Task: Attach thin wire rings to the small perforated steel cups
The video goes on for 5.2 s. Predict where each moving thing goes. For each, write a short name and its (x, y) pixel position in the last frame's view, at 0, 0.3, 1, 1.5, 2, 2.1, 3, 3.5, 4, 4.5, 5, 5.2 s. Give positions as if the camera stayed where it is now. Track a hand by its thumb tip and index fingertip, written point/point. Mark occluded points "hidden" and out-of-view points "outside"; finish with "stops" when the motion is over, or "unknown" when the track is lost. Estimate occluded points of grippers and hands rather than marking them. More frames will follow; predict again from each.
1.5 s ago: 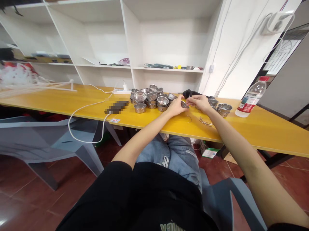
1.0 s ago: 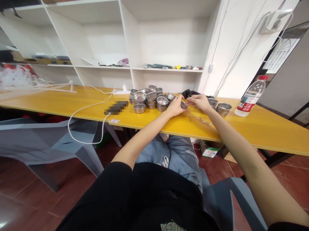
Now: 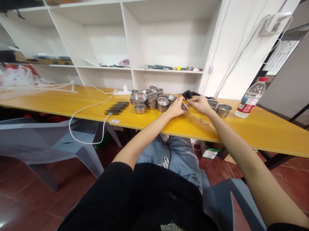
right hand: (187, 102)/(187, 105) (187, 104)/(186, 104) (187, 103)/(184, 104) (189, 104)/(184, 105) (190, 105)/(184, 105) (190, 105)/(184, 106) (189, 108)/(184, 105) (188, 108)/(184, 105) (187, 108)/(183, 105) (187, 108)/(183, 105) (187, 107)/(182, 104) (187, 105)/(183, 105)

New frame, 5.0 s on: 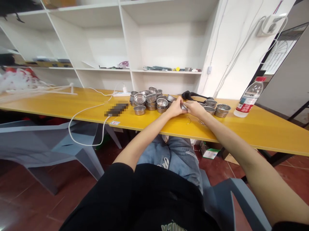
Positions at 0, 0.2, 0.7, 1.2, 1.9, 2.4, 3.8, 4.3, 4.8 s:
small perforated steel cup: (184, 107) (184, 107) (184, 108) (184, 107) (185, 106) (185, 106) (184, 105) (186, 104) (174, 88)
thin wire ring: (184, 104) (184, 104) (184, 104) (186, 106) (185, 104) (185, 103) (185, 101) (186, 99) (174, 85)
left hand: (186, 112)/(182, 103) (188, 112)/(183, 103) (188, 114)/(186, 102) (188, 114)/(186, 102) (189, 112)/(186, 100) (188, 112)/(186, 101) (189, 110)/(185, 101) (189, 109)/(187, 100) (183, 92)/(177, 89)
right hand: (186, 108)/(181, 105) (186, 105)/(183, 105) (185, 106)/(183, 107) (185, 109)/(187, 112) (182, 103)/(189, 106) (180, 104)/(188, 105) (182, 99)/(187, 104) (183, 96)/(188, 103) (188, 94)/(188, 97)

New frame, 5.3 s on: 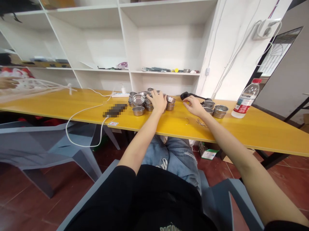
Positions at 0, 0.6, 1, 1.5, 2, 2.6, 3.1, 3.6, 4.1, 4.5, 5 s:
left hand: (165, 96)/(162, 94) (164, 95)/(164, 92) (172, 92)/(172, 88) (190, 113)/(191, 111) (189, 113)/(189, 113) (189, 108)/(190, 107) (189, 115)/(189, 115) (187, 112)/(189, 112) (184, 111)/(185, 111) (183, 113)/(185, 113) (183, 114)/(184, 114)
right hand: (184, 103)/(183, 103) (185, 105)/(184, 106) (187, 103)/(186, 104) (195, 107)/(199, 105) (192, 109)/(195, 108) (190, 105)/(190, 103) (179, 111)/(176, 110) (186, 111)/(183, 111) (184, 109)/(181, 109) (184, 111)/(181, 110) (183, 114)/(183, 114)

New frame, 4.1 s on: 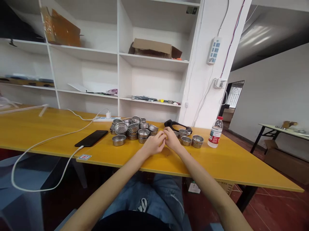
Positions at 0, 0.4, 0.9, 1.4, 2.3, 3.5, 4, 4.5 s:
left hand: (163, 140)/(165, 139) (163, 142)/(165, 141) (162, 143)/(164, 142) (162, 143)/(164, 142) (163, 148)/(166, 146) (169, 159)/(167, 157) (163, 158)/(162, 158) (164, 159)/(159, 158)
right hand: (164, 137)/(162, 137) (164, 139)/(162, 138) (164, 141)/(163, 142) (164, 141)/(163, 142) (166, 147)/(163, 148) (168, 149)/(166, 149) (164, 149)/(162, 149) (164, 149)/(163, 151)

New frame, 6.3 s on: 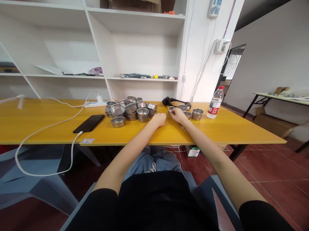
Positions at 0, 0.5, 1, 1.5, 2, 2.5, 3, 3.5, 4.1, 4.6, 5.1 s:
small perforated steel cup: (171, 110) (169, 114) stops
right hand: (171, 113)/(171, 115) (169, 110)/(174, 116) (169, 109)/(167, 107) (170, 108)/(167, 109) (172, 108)/(170, 107) (173, 106)/(171, 107) (173, 106)/(169, 106) (173, 108)/(167, 106) (173, 108)/(168, 108) stops

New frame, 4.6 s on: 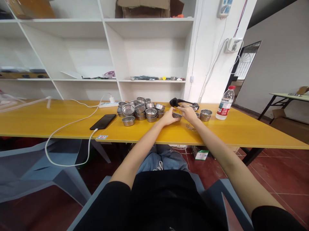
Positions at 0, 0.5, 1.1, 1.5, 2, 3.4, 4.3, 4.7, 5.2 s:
right hand: (181, 109)/(175, 110) (181, 110)/(175, 110) (180, 111)/(173, 110) (181, 111)/(174, 112) (180, 114)/(173, 114) (179, 115)/(173, 115) (180, 115)/(173, 115) (179, 113)/(174, 113) (177, 111)/(176, 112)

